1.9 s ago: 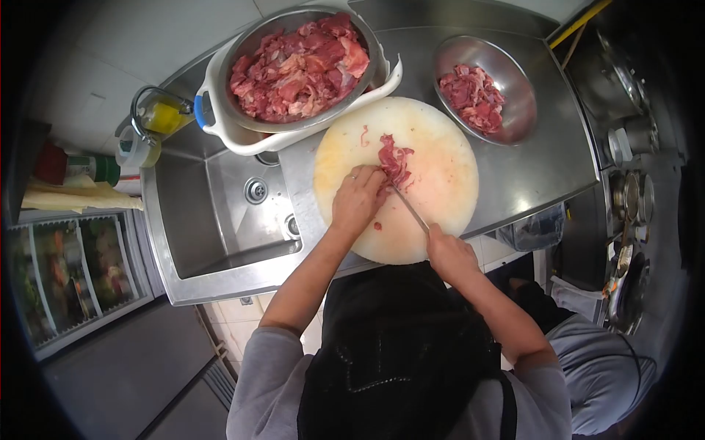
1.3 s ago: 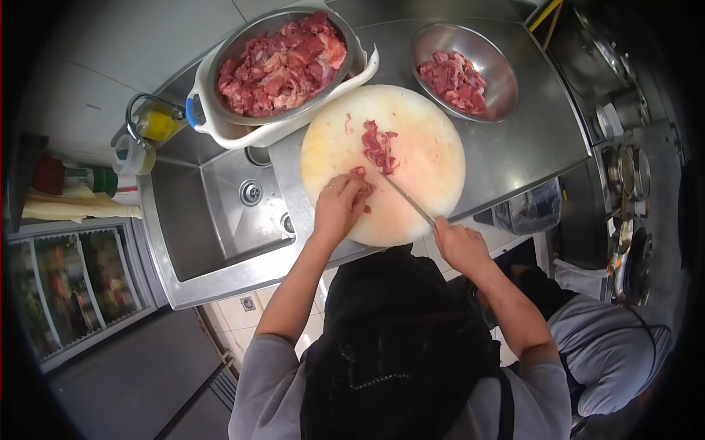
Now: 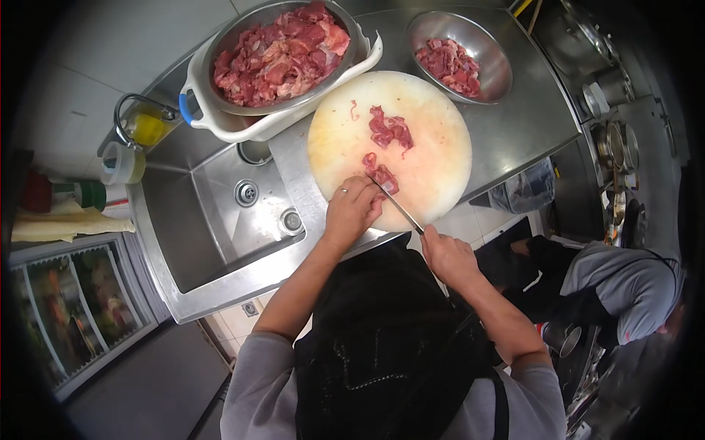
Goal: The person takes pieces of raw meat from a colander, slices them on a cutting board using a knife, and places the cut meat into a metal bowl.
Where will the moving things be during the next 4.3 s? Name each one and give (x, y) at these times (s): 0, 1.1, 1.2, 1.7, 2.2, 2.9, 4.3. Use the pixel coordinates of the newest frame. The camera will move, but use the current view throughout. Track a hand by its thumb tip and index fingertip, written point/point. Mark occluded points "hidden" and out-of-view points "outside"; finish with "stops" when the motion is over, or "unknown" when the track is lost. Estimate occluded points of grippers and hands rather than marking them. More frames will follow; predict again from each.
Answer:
kitchen knife: (404, 213) (420, 167) (426, 167) (444, 177) (429, 186) (397, 207) (370, 189)
handful of raw meat strips: (379, 179) (386, 180) (382, 181) (376, 188) stops
left hand: (376, 200)/(379, 190) (386, 173)/(384, 160) (385, 166)/(386, 155) (395, 129)/(389, 118) (371, 160)/(369, 154) (362, 203)/(357, 187) (364, 198)/(366, 192)
right hand: (422, 239)/(431, 239) (433, 200)/(442, 203) (440, 201)/(449, 204) (454, 209)/(461, 213) (442, 217)/(451, 220) (416, 239)/(425, 238) (396, 223)/(399, 220)

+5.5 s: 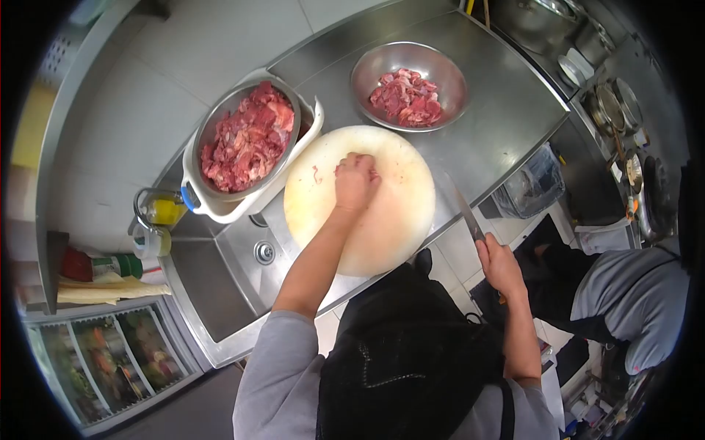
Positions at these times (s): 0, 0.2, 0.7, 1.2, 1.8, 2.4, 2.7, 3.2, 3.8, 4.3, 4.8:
kitchen knife: (469, 219) (488, 214) (488, 208) (474, 209) (489, 206) (488, 199) (480, 200) (480, 212) (486, 213) (487, 213) (481, 213)
handful of raw meat strips: (359, 169) (355, 118) (405, 96) hidden hidden hidden hidden hidden hidden hidden hidden
large fatty piece of raw meat: (279, 112) (279, 112) (279, 112) (279, 112) (276, 113) (220, 74) (329, 139) (358, 179) (300, 154) (381, 218) (384, 218)
dark red piece of raw meat: hidden hidden hidden hidden hidden hidden (336, 173) (360, 201) (331, 209) stops
left hand: (372, 170)/(370, 165) (373, 111)/(368, 107) (361, 170)/(359, 159) (388, 89)/(393, 76) (288, 128)/(272, 108) (225, 80)/(218, 69) (326, 158)/(318, 139) (349, 194)/(351, 172) (288, 145)/(289, 132) (346, 237)/(336, 221) (375, 212)/(367, 195)
right hand: (479, 244)/(486, 245) (498, 241)/(502, 244) (497, 232)/(501, 234) (484, 233)/(490, 238) (496, 231)/(501, 238) (495, 223)/(500, 226) (489, 227)/(494, 230) (488, 236)/(494, 237) stops

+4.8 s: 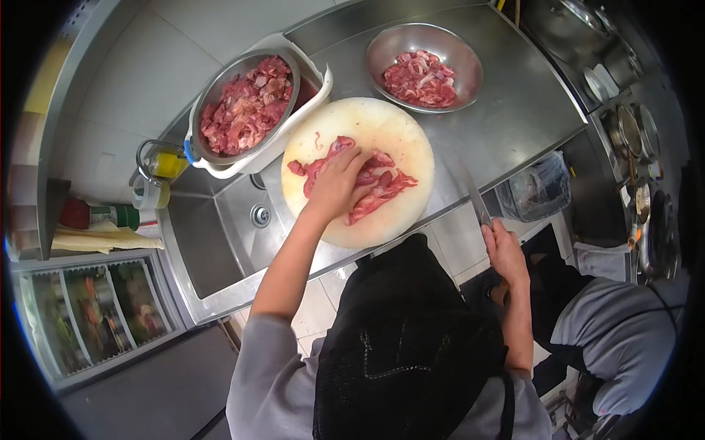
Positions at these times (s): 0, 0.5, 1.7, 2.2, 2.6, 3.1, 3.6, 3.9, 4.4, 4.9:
kitchen knife: (478, 203) (475, 205) (414, 202) (404, 203) (392, 211) (374, 177) (380, 185) (391, 204) (387, 198) (402, 200)
large fatty piece of raw meat: (377, 191) (379, 188) (374, 188) (371, 190) (374, 188) (375, 183) (374, 185) (379, 188) (375, 188) (358, 199)
left hand: (369, 184)/(363, 165) (375, 192)/(367, 176) (372, 208)/(365, 180) (370, 207)/(362, 193) (378, 201)/(372, 188) (375, 195)/(370, 186) (375, 197)/(368, 182) (378, 201)/(373, 186) (373, 200)/(370, 187) (362, 202)/(357, 195)
right hand: (484, 228)/(491, 232) (482, 229)/(488, 233) (426, 234)/(437, 238) (417, 238)/(426, 239) (408, 245)/(414, 244) (397, 214)/(399, 211) (399, 214)/(405, 213) (409, 239)/(411, 236) (407, 234)/(412, 232) (422, 224)/(429, 225)

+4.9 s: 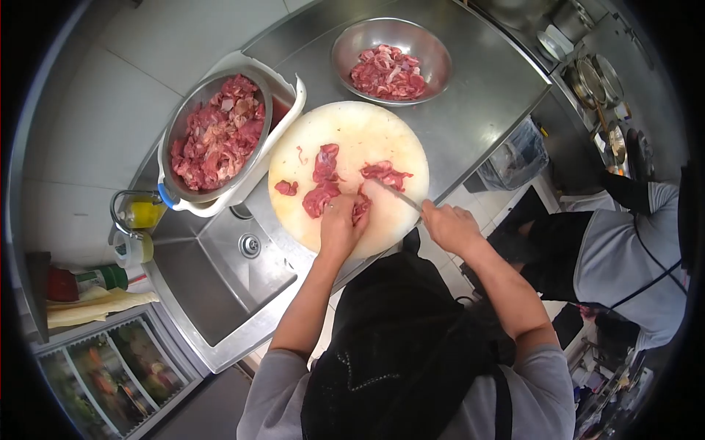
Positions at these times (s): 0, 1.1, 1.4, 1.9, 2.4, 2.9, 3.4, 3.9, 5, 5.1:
kitchen knife: (403, 197) (401, 198) (405, 181) (414, 190) (433, 192) (427, 196) (421, 198) (414, 192) (393, 211) (394, 213)
large fatty piece of raw meat: (359, 206) (360, 208) (361, 213) (367, 205) (383, 197) (372, 208) stops
left hand: (364, 208)/(359, 202) (373, 213)/(364, 202) (367, 240)/(350, 189) (370, 216)/(361, 197) (381, 230)/(376, 203) (342, 190)/(336, 184) (360, 200)/(354, 190) (365, 201)/(363, 191) (376, 218)/(370, 197) (376, 215)/(371, 196)
right hand: (429, 216)/(435, 216) (430, 219)/(433, 217) (431, 205)/(438, 207) (436, 221)/(445, 219) (449, 224)/(457, 224) (445, 226)/(453, 226) (441, 225)/(448, 224) (434, 222)/(443, 222) (416, 235)/(424, 234) (417, 236)/(426, 236)

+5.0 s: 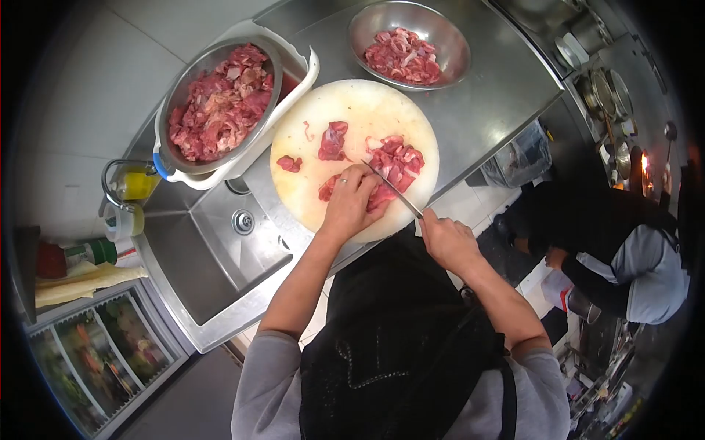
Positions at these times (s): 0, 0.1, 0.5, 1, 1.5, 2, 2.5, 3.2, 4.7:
kitchen knife: (401, 197) (401, 199) (377, 172) (392, 191) (377, 177) (388, 189) (387, 188) (406, 208) (416, 204)
large fatty piece of raw meat: (383, 190) (384, 190) (379, 189) (382, 194) (378, 189) (377, 189) (378, 188) (377, 187) (391, 159)
dark red piece of raw meat: (329, 188) (329, 188) (329, 188) (329, 188) (329, 188) (329, 188) (329, 188) (329, 188) (368, 196)
left hand: (382, 202)/(379, 180) (383, 199)/(379, 179) (379, 196)/(374, 178) (377, 200)/(374, 180) (376, 202)/(372, 183) (378, 191)/(375, 180) (378, 197)/(377, 185) (372, 198)/(370, 186) (372, 211)/(355, 189)
right hand: (423, 224)/(431, 223) (424, 225)/(432, 225) (409, 203)/(408, 199) (421, 224)/(421, 220) (407, 209)/(410, 206) (414, 218)/(415, 213) (417, 223)/(420, 220) (431, 241)/(440, 238) (441, 234)/(447, 231)

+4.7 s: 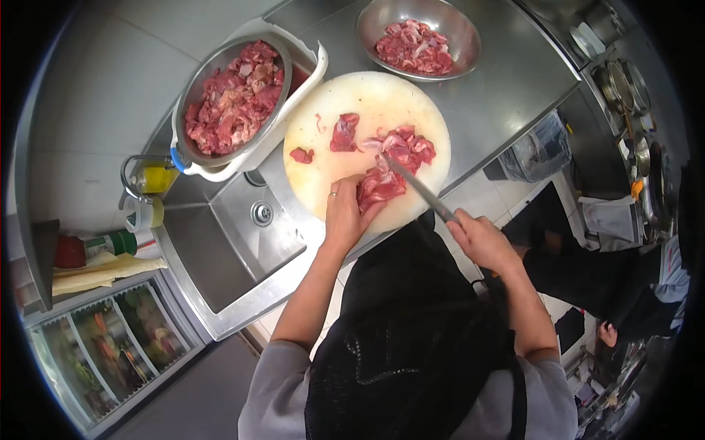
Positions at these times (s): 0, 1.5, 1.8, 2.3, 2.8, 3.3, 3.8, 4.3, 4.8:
kitchen knife: (426, 195) (393, 205) (374, 183) (389, 197) (384, 193) (393, 202) (410, 214) (407, 188) (410, 200)
dark red piece of raw meat: (379, 187) (376, 200) (377, 199) (377, 199) (377, 199) (374, 196) (347, 188) (356, 190) (360, 187)
left hand: (382, 201)/(365, 180) (376, 202)/(372, 191) (373, 200)/(371, 189) (372, 196)/(369, 188) (373, 199)/(371, 187) (370, 197)/(366, 187) (350, 190)/(340, 175) (352, 206)/(343, 194) (356, 206)/(350, 195)
right hand: (451, 226)/(458, 222) (414, 234)/(423, 234) (403, 214)/(404, 206) (415, 228)/(418, 222) (412, 222)/(414, 215) (416, 230)/(423, 227) (436, 241)/(445, 239) (430, 216)/(438, 214) (434, 228)/(443, 223)

